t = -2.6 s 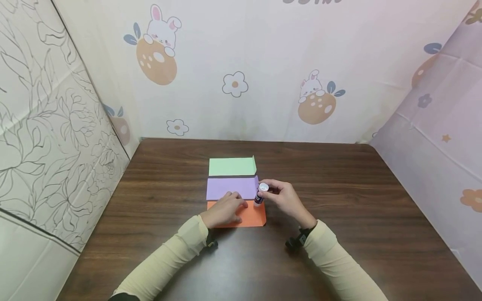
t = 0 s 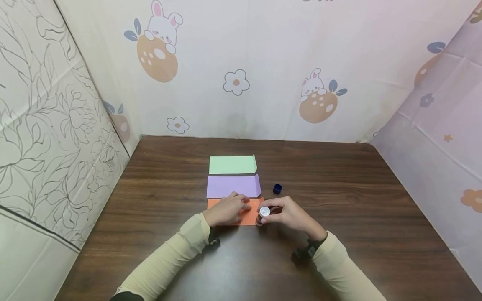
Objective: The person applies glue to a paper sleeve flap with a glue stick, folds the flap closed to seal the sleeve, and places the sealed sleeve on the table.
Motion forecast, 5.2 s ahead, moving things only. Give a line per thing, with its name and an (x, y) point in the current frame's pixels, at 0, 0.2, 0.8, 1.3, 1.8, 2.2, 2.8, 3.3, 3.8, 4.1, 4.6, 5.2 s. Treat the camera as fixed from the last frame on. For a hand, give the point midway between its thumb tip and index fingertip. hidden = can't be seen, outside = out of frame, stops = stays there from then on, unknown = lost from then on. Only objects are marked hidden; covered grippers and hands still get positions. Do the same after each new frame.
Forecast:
glue stick: (263, 216) (264, 206) (259, 201) (261, 213) (261, 211) (261, 197) (260, 202) (263, 216) (266, 205) (267, 202) (268, 197) (271, 194)
right hand: (267, 214) (269, 204) (263, 200) (265, 211) (266, 207) (267, 195) (264, 202) (267, 209) (272, 199) (273, 195) (275, 190) (279, 187)

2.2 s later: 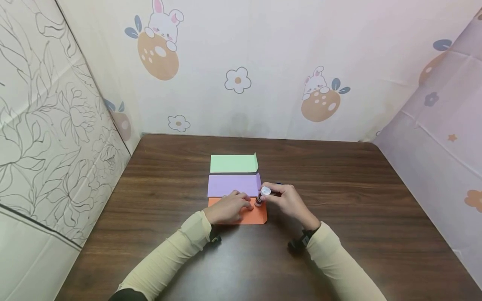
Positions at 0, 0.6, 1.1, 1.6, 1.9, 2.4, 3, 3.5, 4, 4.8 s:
glue stick: (262, 196) (261, 201) (264, 216) (267, 205) (268, 201) (269, 197) (272, 194) (276, 191) (280, 188) (281, 189)
left hand: (255, 215) (255, 215) (255, 214) (253, 216) (253, 215) (255, 213) (258, 213) (264, 209) (269, 207) (271, 209)
right hand: (268, 194) (266, 201) (268, 209) (273, 198) (274, 194) (276, 190) (280, 187) (284, 184) (288, 180) (290, 181)

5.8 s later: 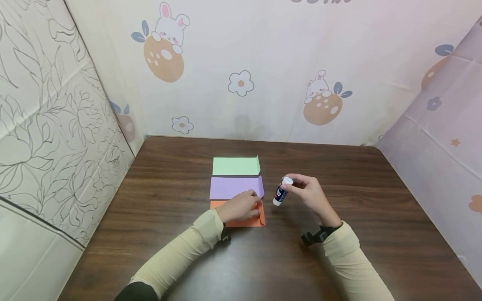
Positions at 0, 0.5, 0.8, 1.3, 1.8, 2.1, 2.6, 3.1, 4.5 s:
left hand: (268, 210) (266, 214) (266, 216) (266, 212) (266, 213) (266, 212) (267, 220) (264, 213) (263, 209)

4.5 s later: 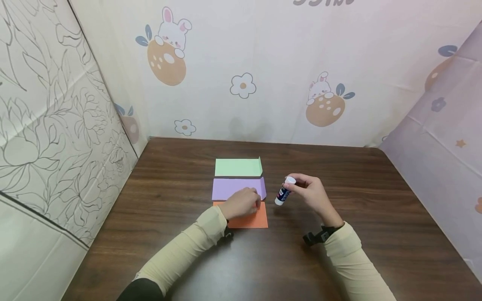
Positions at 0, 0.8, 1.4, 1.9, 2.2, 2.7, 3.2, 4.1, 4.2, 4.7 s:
glue stick: (284, 191) (283, 191) (283, 192) (283, 191) (283, 191) (282, 190) (279, 181) (263, 171) (261, 171) (259, 173)
left hand: (265, 210) (257, 189) (254, 190) (254, 190) stops
right hand: (293, 183) (292, 183) (292, 183) (291, 183) (291, 182) (291, 180) (287, 172) (268, 165) (266, 166) (263, 167)

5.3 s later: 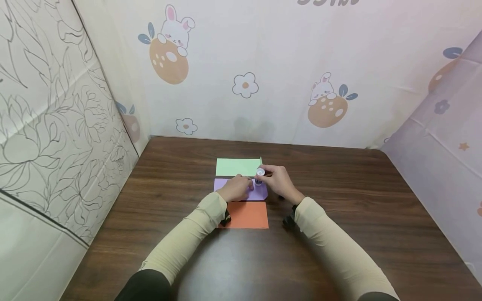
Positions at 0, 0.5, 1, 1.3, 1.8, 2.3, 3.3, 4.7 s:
glue stick: (259, 176) (260, 186) (262, 189) (261, 185) (260, 174) (261, 179) (267, 186) (279, 176)
right hand: (264, 173) (263, 184) (266, 185) (266, 180) (266, 171) (266, 177) (274, 181) (287, 170)

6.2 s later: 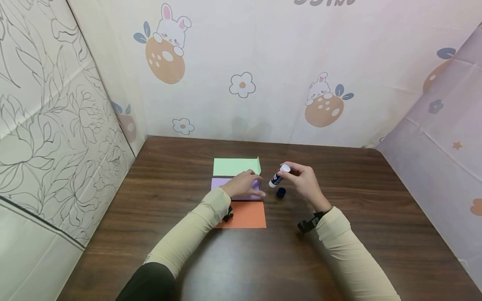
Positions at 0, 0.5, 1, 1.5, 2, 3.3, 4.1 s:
left hand: (271, 189) (266, 189) (262, 192) (261, 193) (261, 193) (264, 195) (254, 175)

